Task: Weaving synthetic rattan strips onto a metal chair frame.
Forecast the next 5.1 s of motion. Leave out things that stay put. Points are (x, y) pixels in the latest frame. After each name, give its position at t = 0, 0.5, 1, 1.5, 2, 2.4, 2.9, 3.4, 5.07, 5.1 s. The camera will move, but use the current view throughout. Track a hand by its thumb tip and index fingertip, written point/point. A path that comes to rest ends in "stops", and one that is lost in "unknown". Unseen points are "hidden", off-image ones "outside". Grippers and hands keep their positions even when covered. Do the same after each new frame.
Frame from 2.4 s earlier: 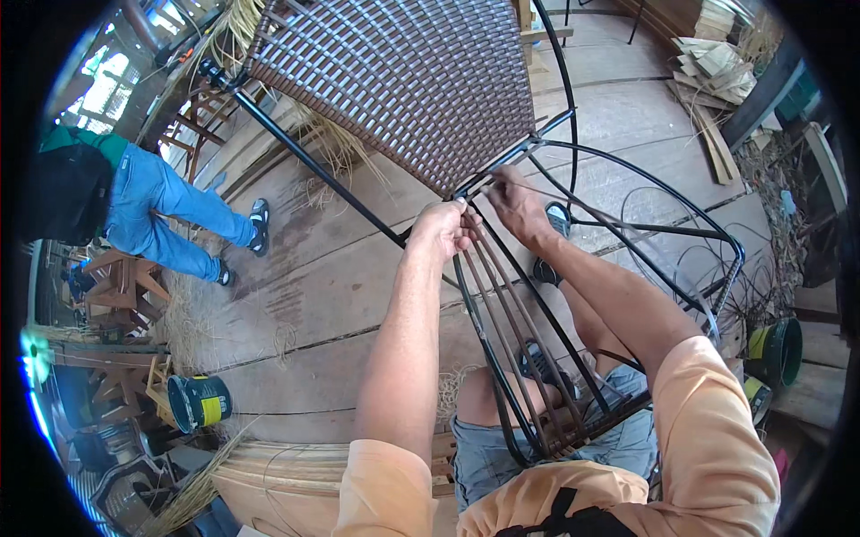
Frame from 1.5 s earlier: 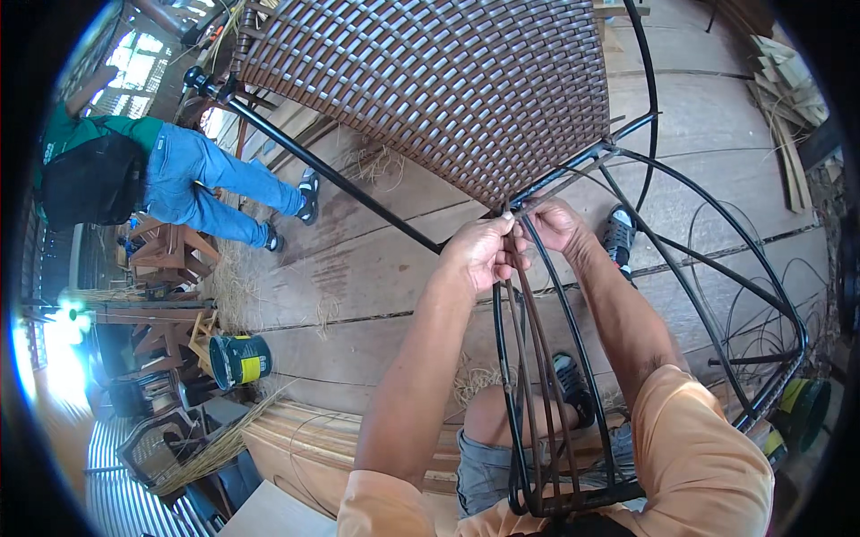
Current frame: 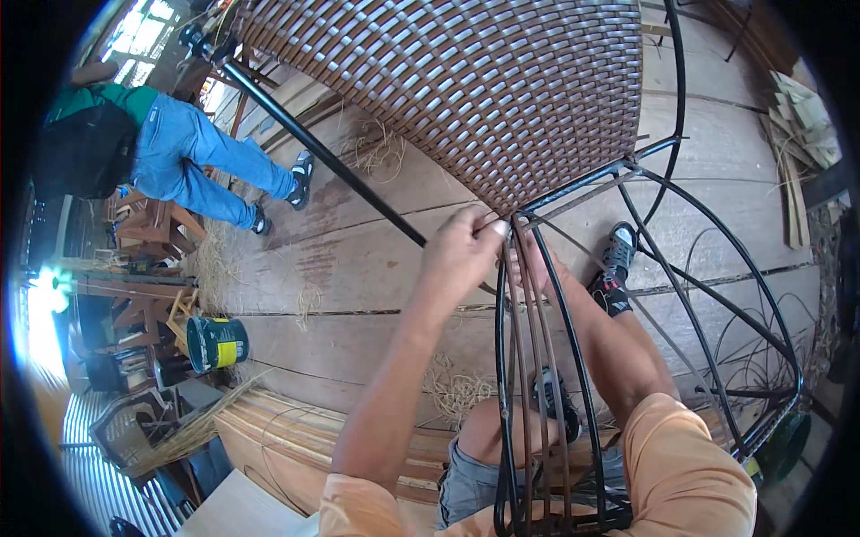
metal chair frame with woven backrest: (571, 195) (575, 204) (588, 205) (577, 198) (576, 199) (576, 191) (583, 198) (580, 215) (593, 373) (593, 372)
long brown synthetic rattan strip: (571, 205) (582, 198) (590, 193) (569, 195) (566, 206) (549, 235) (540, 314) (571, 370) (560, 370) (560, 370)
left hand: (502, 224)/(487, 223) (517, 196)/(511, 218) (533, 205)/(524, 209) (524, 201)/(513, 204) (516, 208)/(505, 213) (519, 206)/(510, 208) (524, 201)/(507, 197) (509, 218)/(487, 191) (532, 508)/(526, 493) (534, 506)/(530, 493)
right hand: (510, 222)/(504, 241) (515, 222)/(503, 235) (562, 258)/(566, 266) (526, 249)/(528, 235) (544, 272)/(551, 271) (545, 352)/(554, 347) (524, 399)/(537, 396) (612, 384)/(588, 399) (562, 376)/(556, 374) (561, 376)/(555, 371)

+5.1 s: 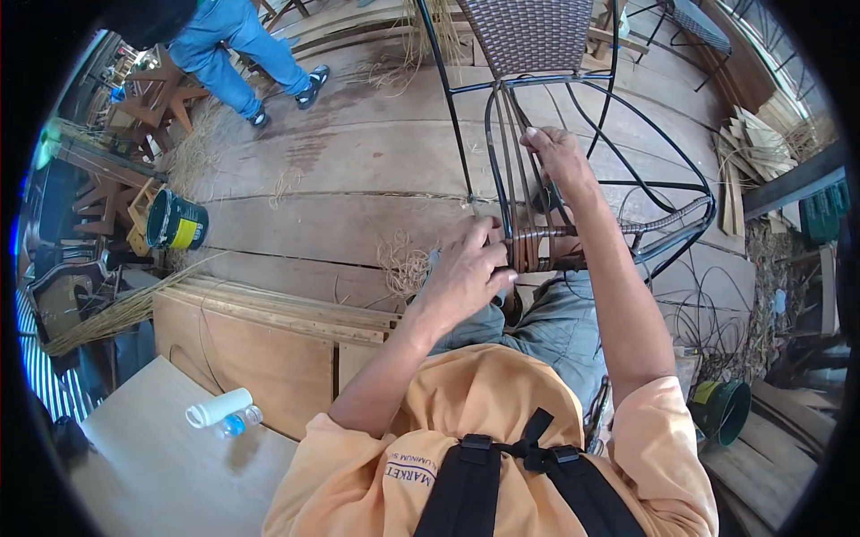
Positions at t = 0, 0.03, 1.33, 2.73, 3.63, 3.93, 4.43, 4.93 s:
metal chair frame with woven backrest: (548, 105) (548, 106) (548, 96) (551, 112) (567, 129) (562, 131) (565, 130) (557, 123)
left hand: (506, 271)/(501, 245) (507, 273)/(503, 251) (516, 279)/(499, 249) (521, 261)/(505, 239) (511, 258)/(496, 239) (508, 260)/(489, 244) (503, 260)/(488, 244) (512, 253)/(495, 243)
right hand: (529, 130)/(523, 146) (528, 131)/(522, 146) (525, 135)/(521, 150) (520, 147)/(522, 148) (511, 145)/(503, 140) (509, 151)/(501, 146) (510, 150)/(503, 151) (514, 148)/(506, 143)

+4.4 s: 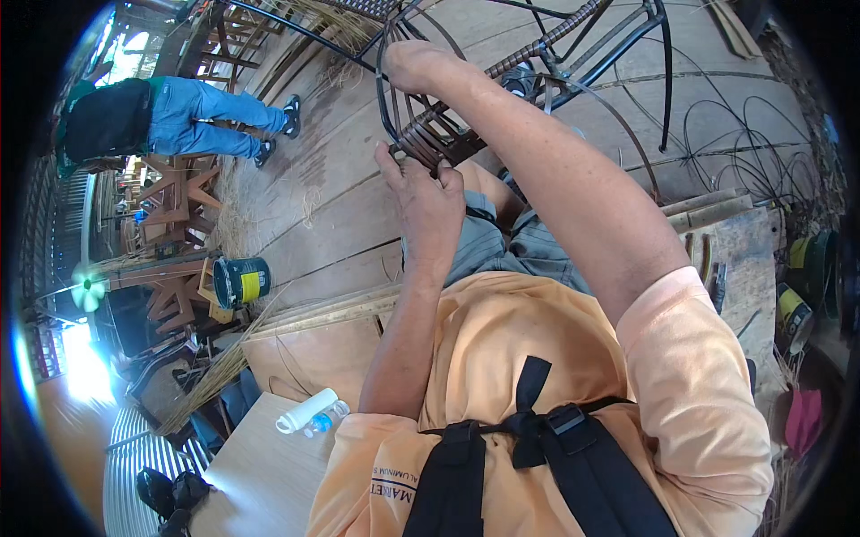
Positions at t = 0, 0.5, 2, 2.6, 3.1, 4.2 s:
metal chair frame with woven backrest: (427, 20) (418, 21) (368, 4) outside outside outside
long brown synthetic rattan strip: (392, 54) (399, 56) (385, 27) (385, 14) (359, 21) (357, 22)
left hand: (440, 169)/(421, 161) (448, 158)/(434, 158) (379, 93)/(375, 89) (385, 70)/(368, 76) (381, 70)/(366, 76) (379, 79)/(369, 78)
right hand: (402, 71)/(404, 75) (406, 66)/(405, 67) (392, 27)/(398, 30) (391, 14)/(399, 13) (361, 21)/(367, 24) (357, 21)/(366, 23)

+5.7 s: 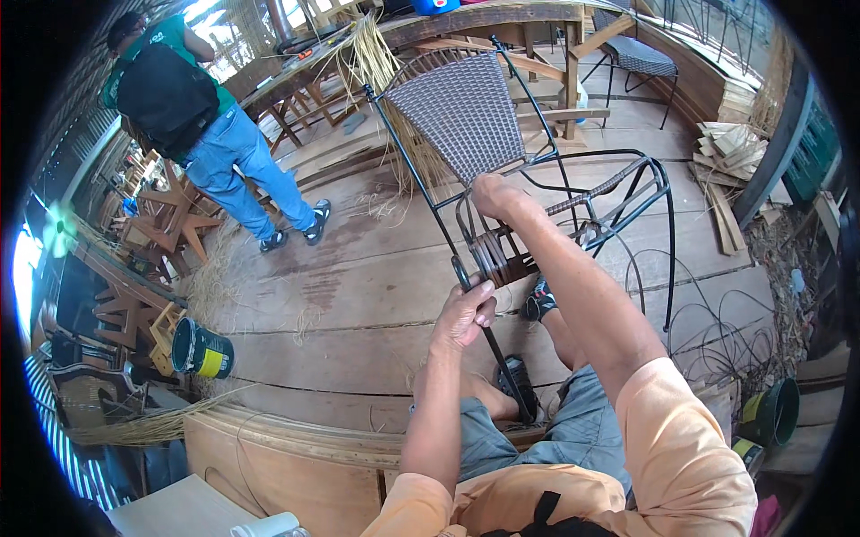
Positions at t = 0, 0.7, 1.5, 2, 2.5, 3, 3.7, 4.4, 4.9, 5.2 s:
metal chair frame with woven backrest: (504, 177) (490, 179) (499, 183) (501, 189) (518, 198) (520, 193) (521, 196) (505, 200) (495, 200) (495, 196)
long brown synthetic rattan strip: (477, 195) (491, 192) (483, 190) (483, 204) (494, 223) (485, 217) stops
left hand: (489, 283)/(486, 285) (495, 274)/(496, 289) (431, 268)/(424, 258) (477, 260)/(469, 246) (468, 304)/(482, 291) (461, 313)/(451, 293) outside (530, 361)/(516, 331) (535, 358)/(509, 324) (533, 358)/(515, 330)
right hand: (482, 196)/(481, 199) (492, 189)/(494, 189) (483, 198)/(493, 196) (479, 203)/(490, 205) (501, 232)/(500, 239) (491, 233)/(489, 234) (488, 230)/(485, 231) (480, 226)/(494, 227) (486, 217)/(498, 223) (484, 215)/(496, 219)

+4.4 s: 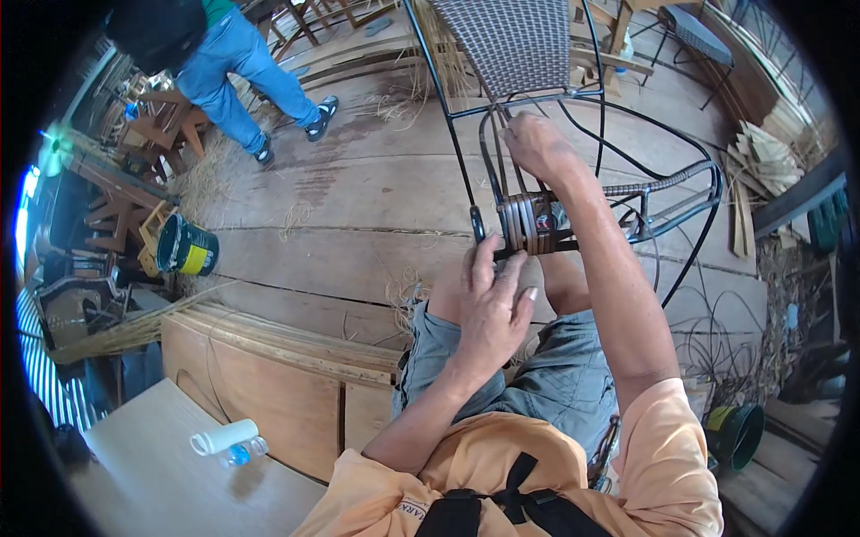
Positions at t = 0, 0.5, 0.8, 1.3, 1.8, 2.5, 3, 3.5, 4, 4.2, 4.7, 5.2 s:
left hand: (529, 293)/(521, 256) (535, 292)/(515, 246) (533, 291)/(520, 254) (501, 217)/(508, 216) (512, 229)/(510, 239) (487, 212)/(504, 231) (519, 250)/(518, 249) (523, 248)/(517, 246) (477, 229)/(499, 234) (478, 228)/(499, 234) (510, 234)/(504, 238) (511, 230)/(506, 226)
right hand: (503, 134)/(516, 140) (511, 126)/(522, 136) (509, 124)/(521, 132) (511, 122)/(520, 132) (521, 131)/(522, 138) (513, 126)/(520, 135) (514, 124)/(523, 130) (514, 120)/(522, 127) (511, 125)/(518, 135) (517, 130)/(517, 136) (512, 129)/(511, 135) (512, 124)/(511, 131)

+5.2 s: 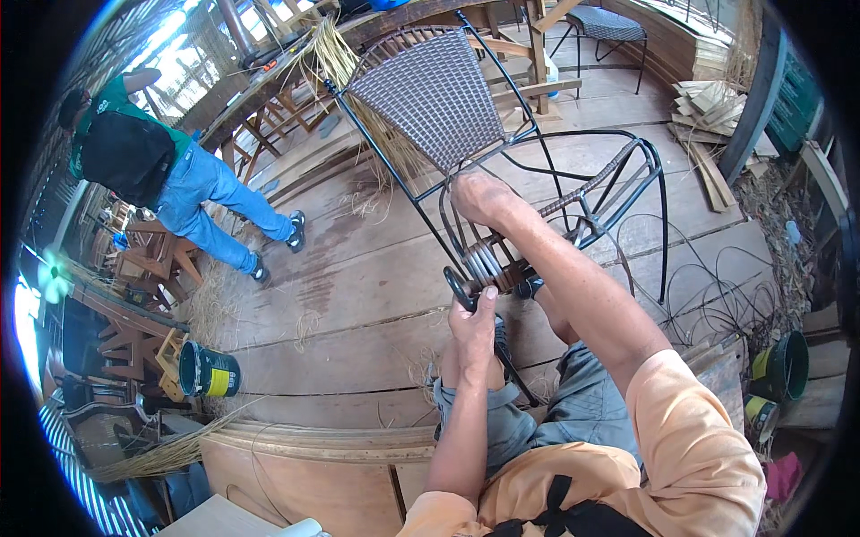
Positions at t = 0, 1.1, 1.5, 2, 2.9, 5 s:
metal chair frame with woven backrest: (486, 168) (470, 182) (485, 182) (488, 183) (491, 190) (478, 191)
long brown synthetic rattan strip: (457, 192) (504, 255) (504, 255) (522, 304) (530, 315) (523, 319)
left hand: (490, 288)/(486, 286) (494, 297)/(494, 295) (496, 304)/(493, 299) (507, 310)/(503, 306) (518, 324)/(515, 321) (501, 301)/(500, 294)
right hand: (462, 195)/(464, 200) (656, 177)/(644, 144) (716, 374)/(717, 377) (519, 318)/(531, 311) (539, 316)/(545, 318) (604, 330)/(607, 320)

